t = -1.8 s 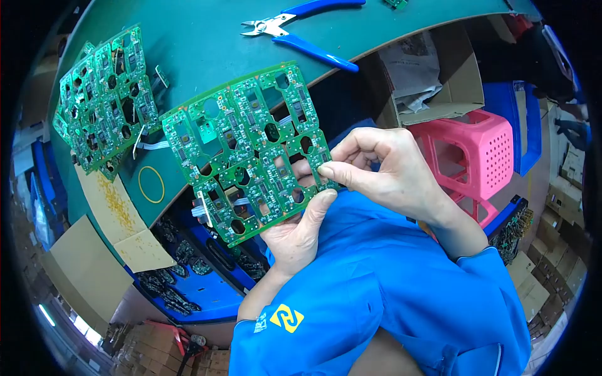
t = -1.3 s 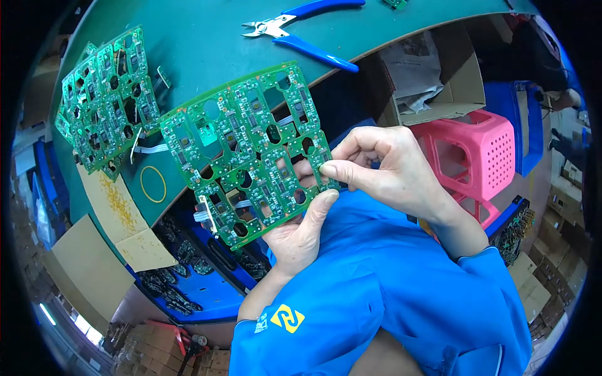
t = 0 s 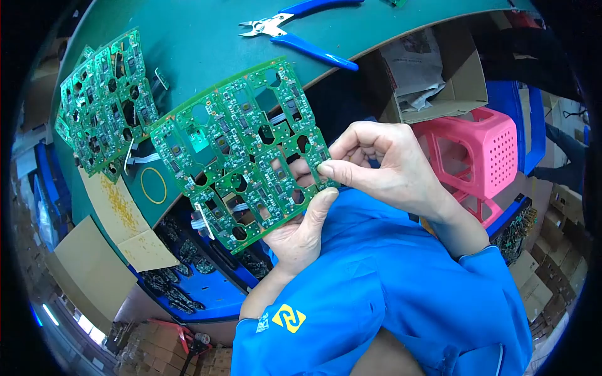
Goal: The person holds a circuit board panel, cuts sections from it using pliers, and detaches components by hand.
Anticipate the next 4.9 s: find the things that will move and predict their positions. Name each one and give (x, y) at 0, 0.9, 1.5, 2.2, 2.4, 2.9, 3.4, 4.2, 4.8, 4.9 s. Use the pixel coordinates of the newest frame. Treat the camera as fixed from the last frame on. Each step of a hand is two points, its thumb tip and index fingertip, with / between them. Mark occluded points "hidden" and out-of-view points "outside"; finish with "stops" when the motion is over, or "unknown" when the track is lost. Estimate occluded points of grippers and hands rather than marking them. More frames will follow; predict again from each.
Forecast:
green circuit board panel: (246, 156) (246, 154) (242, 156) (226, 154) (229, 156) (225, 155) (224, 159) stops
blue-handled cutting pliers: (291, 28) (291, 28) (291, 28) (291, 28) (291, 28) (283, 22) (360, 150) (344, 163) (348, 163) (349, 163)
right hand: (328, 173)/(333, 169) (331, 171)/(336, 167) (322, 170)/(328, 163) (354, 59)/(320, 2) (361, 58)/(315, 3) (359, 20)/outside (405, 136)/(361, 102) (396, 160)/(341, 127) (397, 163)/(347, 130) (395, 160)/(348, 131)

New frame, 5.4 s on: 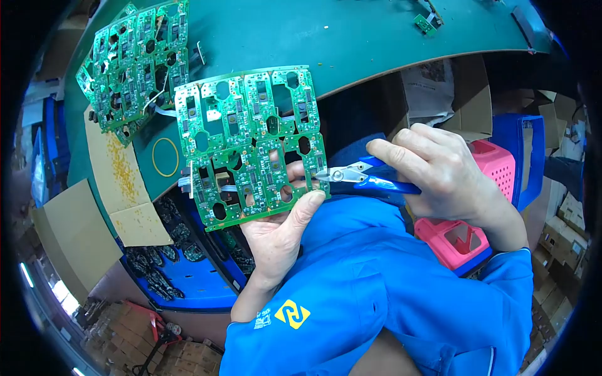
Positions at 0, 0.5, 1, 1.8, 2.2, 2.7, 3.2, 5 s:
right hand: (399, 174)/(372, 148) (407, 170)/(376, 137) (407, 173)/(377, 143) (406, 174)/(378, 142) (409, 173)/(375, 143) (404, 172)/(383, 148) (410, 174)/(380, 142) (410, 167)/(376, 137)

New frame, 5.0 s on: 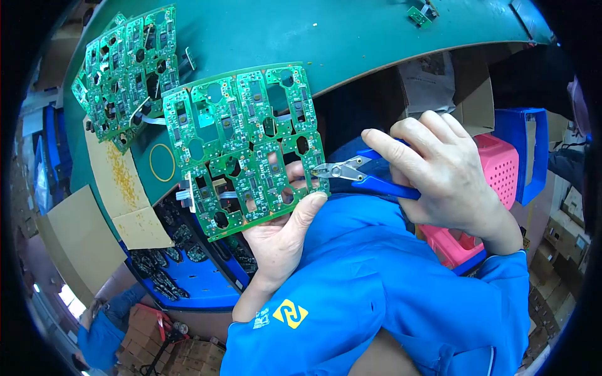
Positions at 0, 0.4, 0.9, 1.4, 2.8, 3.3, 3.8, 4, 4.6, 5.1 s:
green circuit board panel: (249, 147) (250, 149) (250, 147) (246, 147) (251, 131) (253, 133) (258, 55) (263, 53) stops
blue-handled cutting pliers: (364, 170) (366, 173) (367, 173) (378, 182) (345, 168) (337, 175) (353, 160) (368, 138) (370, 169) (365, 177)
left hand: (320, 200)/(268, 154) (320, 200)/(268, 154) (320, 201)/(268, 153) (321, 202)/(268, 153) (282, 185)/(262, 149) (282, 194)/(274, 167) (283, 128)/(276, 101) (278, 129)/(265, 91) (301, 181)/(306, 158) (306, 179)/(308, 172)
right hand: (410, 167)/(374, 136) (411, 172)/(376, 145) (403, 174)/(383, 149) (412, 184)/(385, 156) (381, 179)/(357, 144) (377, 186)/(351, 147) (381, 168)/(363, 141) (387, 162)/(373, 124) (402, 169)/(383, 137) (402, 171)/(377, 145)

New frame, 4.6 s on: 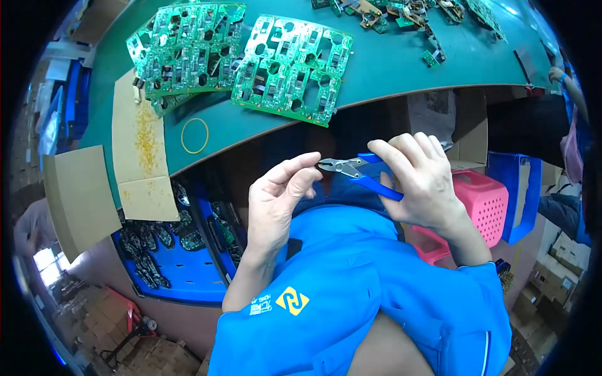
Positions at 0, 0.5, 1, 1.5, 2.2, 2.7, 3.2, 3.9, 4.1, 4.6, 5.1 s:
green circuit board panel: (293, 67) (293, 67) (293, 67) (293, 67) (290, 80) (306, 145) (311, 146) stops
blue-handled cutting pliers: (364, 171) (360, 179) (372, 167) (378, 138) (301, 19) (365, 170) (361, 179) stops
left hand: (308, 172)/(314, 156) (309, 178)/(312, 174) (314, 160)/(320, 164) (292, 142)/(295, 129) (300, 112)/(276, 86) (312, 197)/(282, 150) (321, 203)/(287, 157) (322, 203)/(285, 156) (321, 203)/(282, 156) (323, 203)/(284, 156) (323, 200)/(286, 153)
right hand: (391, 176)/(377, 145) (391, 179)/(372, 152) (395, 178)/(380, 144) (395, 157)/(381, 118) (317, 49)/(310, 12) (397, 183)/(375, 138) (392, 193)/(371, 150) (395, 193)/(375, 154) (393, 192)/(374, 154) (397, 191)/(377, 159) (396, 183)/(375, 150)

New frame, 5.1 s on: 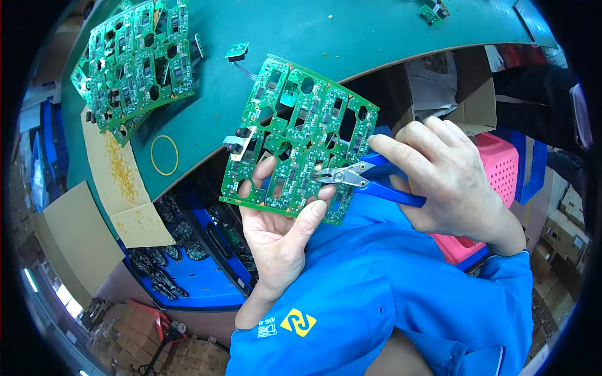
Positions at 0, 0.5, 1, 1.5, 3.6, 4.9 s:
right hand: (408, 176)/(380, 141) (411, 181)/(382, 146) (414, 178)/(390, 143) (408, 178)/(383, 140) (413, 181)/(392, 149) (412, 176)/(389, 143)

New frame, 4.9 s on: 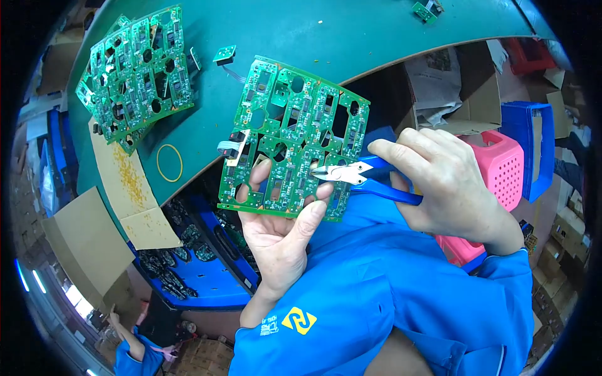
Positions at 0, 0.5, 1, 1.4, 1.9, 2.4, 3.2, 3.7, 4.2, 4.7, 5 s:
green circuit board panel: hidden (295, 138) (296, 139) (293, 137) (294, 135) (293, 136) (293, 135) (294, 134) (266, 113) (247, 131) (229, 153)
blue-handled cutting pliers: (365, 174) (368, 168) (365, 172) (362, 170) (366, 172) (373, 167) (366, 172) (372, 171) (379, 211) (350, 59) (280, 27)
right hand: (407, 180)/(381, 148) (408, 180)/(387, 151) (407, 175)/(382, 140) (406, 176)/(380, 137) (408, 181)/(389, 154) (414, 180)/(389, 148) (407, 181)/(382, 151) (412, 178)/(388, 148) (415, 212)/(395, 182) (374, 99)/(361, 41) (315, 42)/(293, 0)

